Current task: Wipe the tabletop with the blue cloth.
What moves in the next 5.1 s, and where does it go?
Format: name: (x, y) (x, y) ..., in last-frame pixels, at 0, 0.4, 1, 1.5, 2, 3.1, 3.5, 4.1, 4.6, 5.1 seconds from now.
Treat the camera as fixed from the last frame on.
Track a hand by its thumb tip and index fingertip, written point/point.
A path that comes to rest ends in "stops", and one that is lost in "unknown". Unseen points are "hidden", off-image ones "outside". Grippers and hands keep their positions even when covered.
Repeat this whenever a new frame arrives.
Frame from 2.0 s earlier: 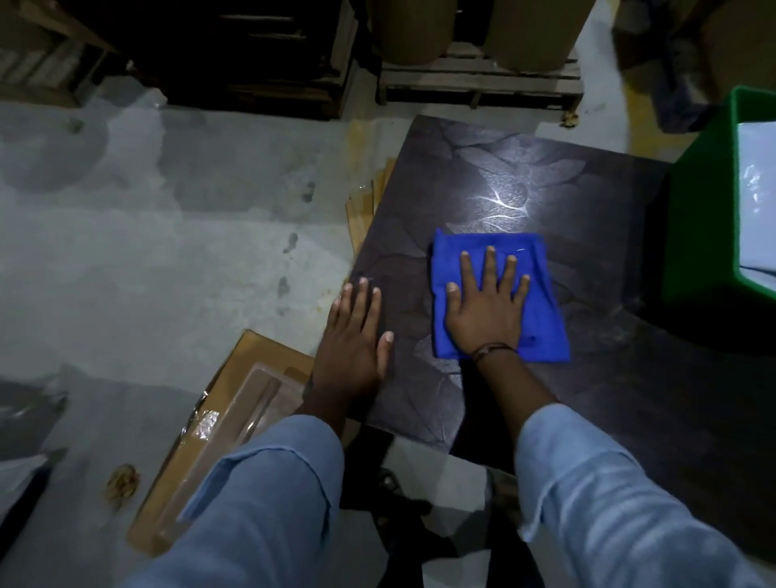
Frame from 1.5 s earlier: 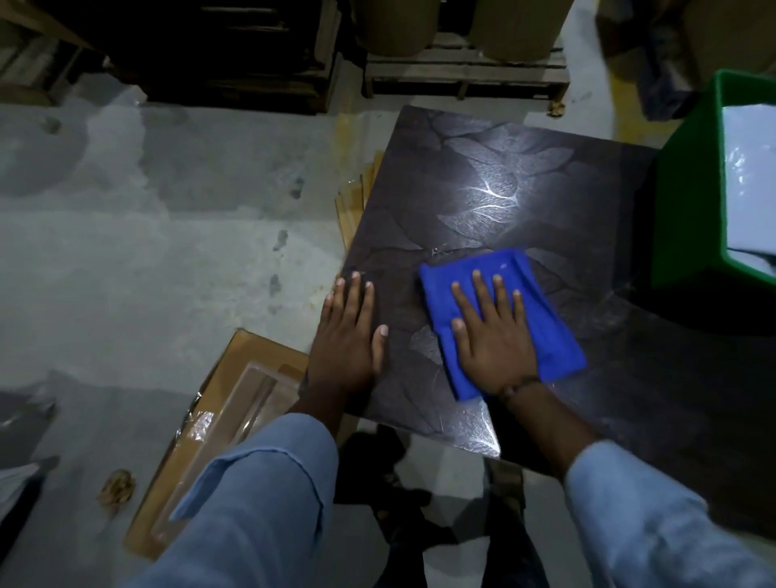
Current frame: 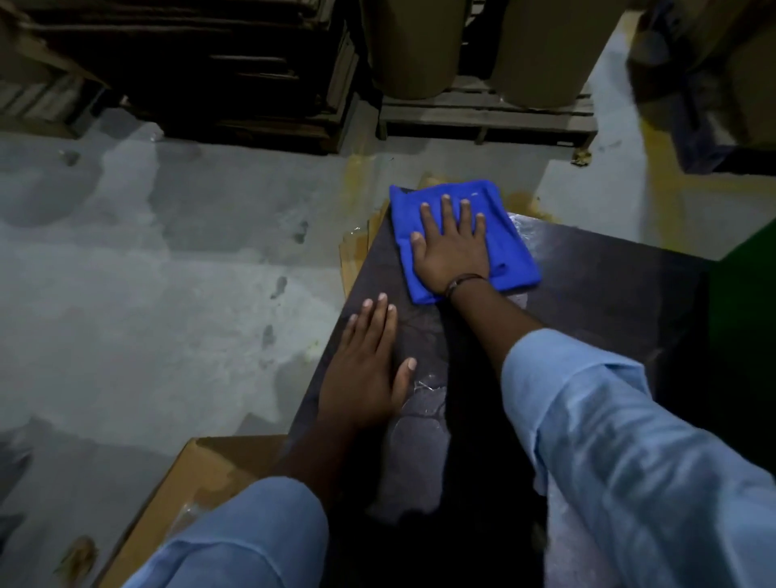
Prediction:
blue cloth: (461, 240) (486, 274) (475, 302) (496, 307) (614, 340) (605, 306) (635, 291) (577, 479) (646, 586) outside
left hand: (408, 359)/(388, 308) (408, 357)/(388, 306) (408, 357)/(388, 308) (410, 358)/(389, 309) (485, 344)/(459, 291) (507, 343)/(483, 289) (507, 342)/(483, 287) (498, 360)/(479, 310) (507, 541)/(483, 460) (504, 538)/(486, 460)
right hand: (417, 237)/(430, 208) (442, 278)/(448, 246) (430, 310)/(437, 271) (448, 304)/(463, 268) (559, 322)/(584, 294) (555, 290)/(586, 264) (590, 266)/(624, 249) (519, 456)/(550, 411) (579, 542)/(621, 501) outside/(657, 556)

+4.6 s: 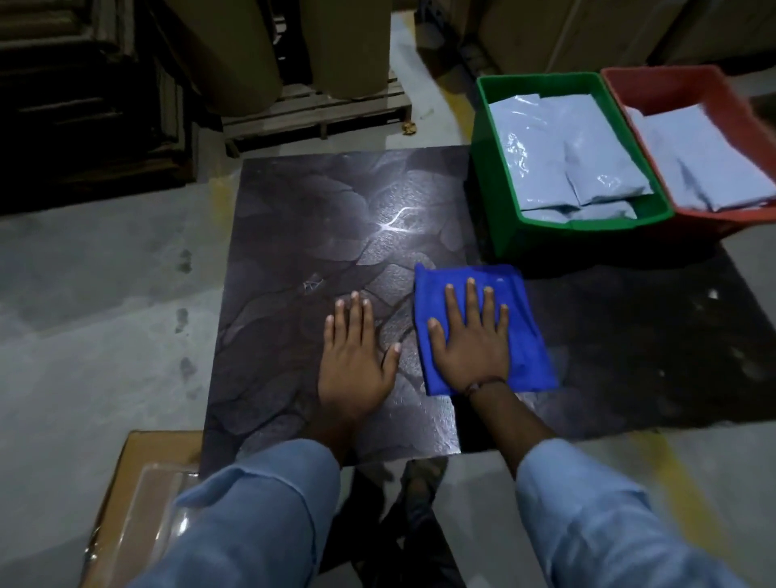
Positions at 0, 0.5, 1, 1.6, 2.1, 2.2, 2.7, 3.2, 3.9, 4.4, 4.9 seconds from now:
blue cloth: (480, 330) (506, 351) (485, 391) (510, 377) (730, 349) (724, 341) (746, 339) (743, 368) (759, 344) (662, 328) (657, 323)
left hand: (394, 346)/(363, 305) (393, 345)/(364, 304) (392, 346)/(363, 304) (397, 348)/(366, 309) (595, 355)/(558, 309) (594, 356)/(557, 310) (590, 355)/(555, 310) stops
right hand: (436, 324)/(455, 294) (462, 344)/(482, 312) (438, 394)/(453, 349) (447, 376)/(479, 335) (672, 328)/(699, 307) (665, 318)/(696, 298) (687, 330)/(702, 303) (684, 370)/(700, 329) (698, 332)/(723, 305) (618, 340)/(619, 299) (608, 323)/(620, 287)

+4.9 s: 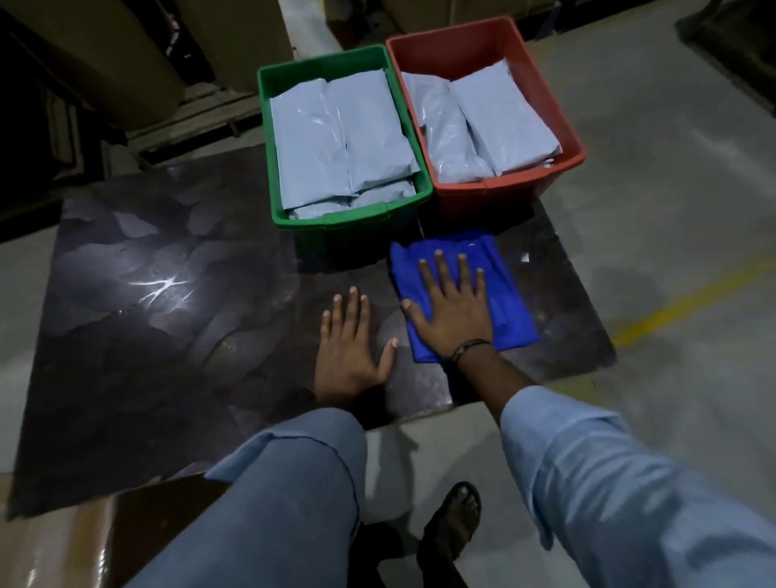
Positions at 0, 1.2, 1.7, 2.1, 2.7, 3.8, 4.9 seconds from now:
blue cloth: (461, 297) (344, 321) (276, 364) (267, 349) (267, 322) (249, 192) (242, 196)
left hand: (391, 342)/(360, 302) (278, 360)/(257, 319) (200, 338)/(183, 302) (201, 340)/(180, 301) (204, 337)/(180, 302) (182, 296)/(148, 261) (180, 294)/(148, 261)
right hand: (410, 305)/(429, 266) (295, 335)/(318, 290) (225, 388)/(240, 335) (218, 369)/(239, 320) (219, 338)/(245, 294) (209, 189)/(228, 167) (196, 200)/(216, 177)

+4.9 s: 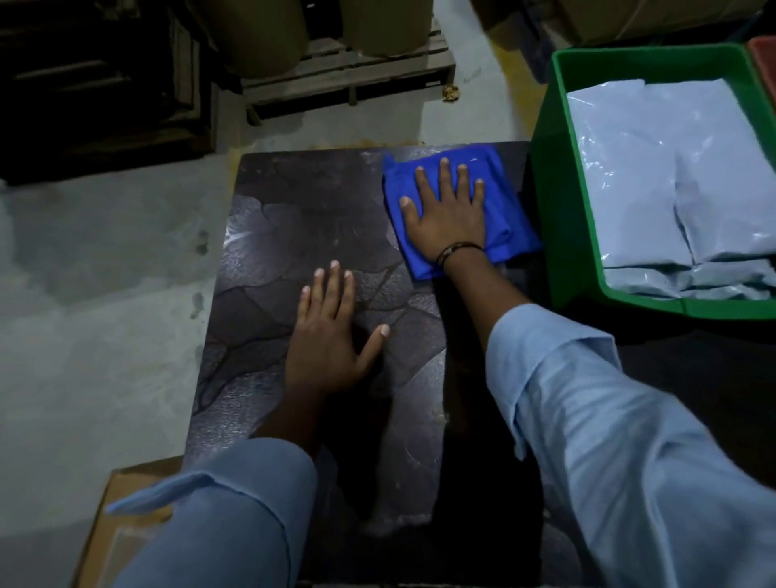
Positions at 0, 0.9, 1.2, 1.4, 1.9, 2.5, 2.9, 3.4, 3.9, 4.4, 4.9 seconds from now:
blue cloth: (458, 210) (387, 200) (358, 195) (438, 208) (426, 212) (394, 334) (349, 230) (373, 305) (342, 213) (362, 318) (285, 202)
left hand: (381, 326)/(345, 273) (380, 327)/(345, 276) (380, 327)/(345, 274) (382, 325)/(344, 271) (381, 324)/(344, 272) (293, 325)/(268, 282) (293, 323)/(263, 279) (292, 322)/(263, 279) (288, 321)/(264, 278) (272, 319)/(264, 279) (271, 320)/(262, 279)
right hand: (407, 205)/(426, 177) (341, 199)/(351, 169) (321, 201)/(322, 180) (394, 206)/(406, 177) (376, 212)/(393, 184) (341, 333)/(359, 287) (297, 232)/(314, 198) (324, 308)/(335, 264) (292, 217)/(307, 187) (313, 319)/(327, 275) (232, 212)/(244, 180)

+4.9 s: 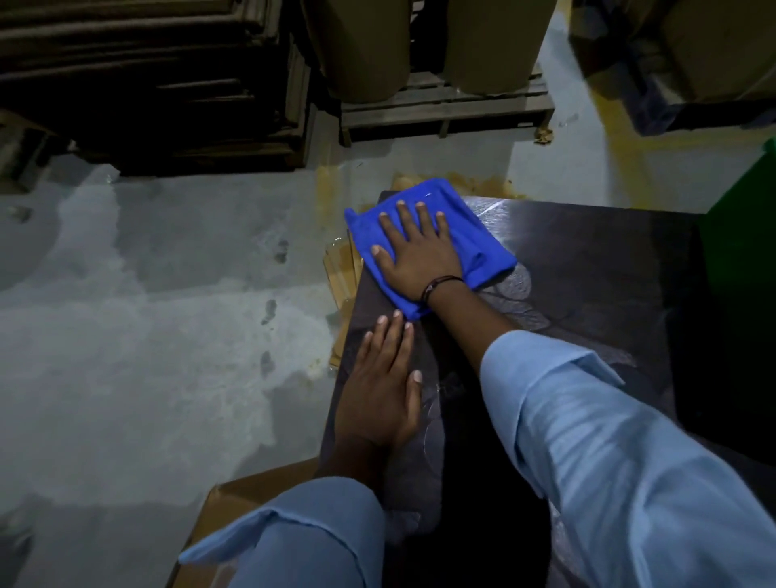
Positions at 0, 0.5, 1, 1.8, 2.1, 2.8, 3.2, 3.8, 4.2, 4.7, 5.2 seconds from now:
blue cloth: (428, 246) (508, 359) outside (459, 341) (437, 255) outside (463, 501) (424, 266) (393, 428) outside outside
left hand: (412, 371)/(406, 325) (414, 372)/(407, 326) (403, 468)/(393, 411) (392, 510)/(380, 449) (392, 506)/(378, 443) (389, 518)/(379, 453) (384, 536)/(374, 470) (381, 526)/(370, 463) (376, 541)/(344, 475) outside/(252, 579) outside
right hand: (378, 250)/(389, 218) (449, 346)/(468, 305) (443, 571)/(470, 504) (406, 321)/(429, 284) (389, 244)/(409, 214) (420, 568)/(446, 501) (404, 455)/(430, 402) (379, 249)/(399, 219) (350, 395)/(368, 343) outside/(385, 530) outside

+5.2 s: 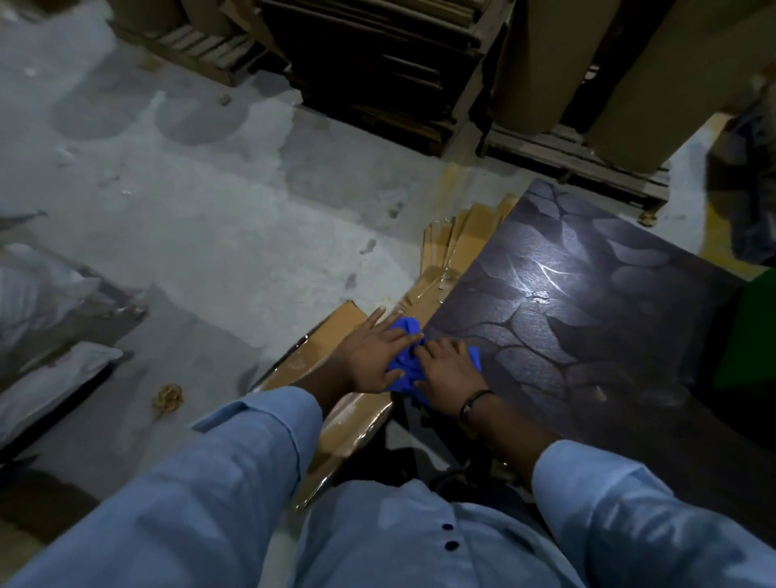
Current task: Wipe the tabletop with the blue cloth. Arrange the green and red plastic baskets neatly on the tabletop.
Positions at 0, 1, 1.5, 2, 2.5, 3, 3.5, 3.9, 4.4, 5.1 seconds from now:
blue cloth: (418, 360) (327, 388) hidden hidden hidden (359, 381) stops
green plastic basket of white packets: (749, 346) (749, 346) (749, 346) (749, 346) (769, 331) (699, 297) (590, 245) (551, 216) (561, 206) (553, 201)
left hand: (399, 373)/(416, 334) (325, 380)/(319, 356) (539, 328)/(546, 300) outside outside (719, 401)/(743, 359) (569, 331)/(592, 291) (506, 286)/(535, 235) (498, 254)/(529, 208) (542, 255)/(559, 214)
right hand: (417, 383)/(418, 353) (362, 378)/(344, 346) (593, 345)/(598, 316) outside outside outside (651, 344)/(656, 304) (587, 301)/(597, 259) (576, 277)/(588, 234) (601, 299)/(608, 255)

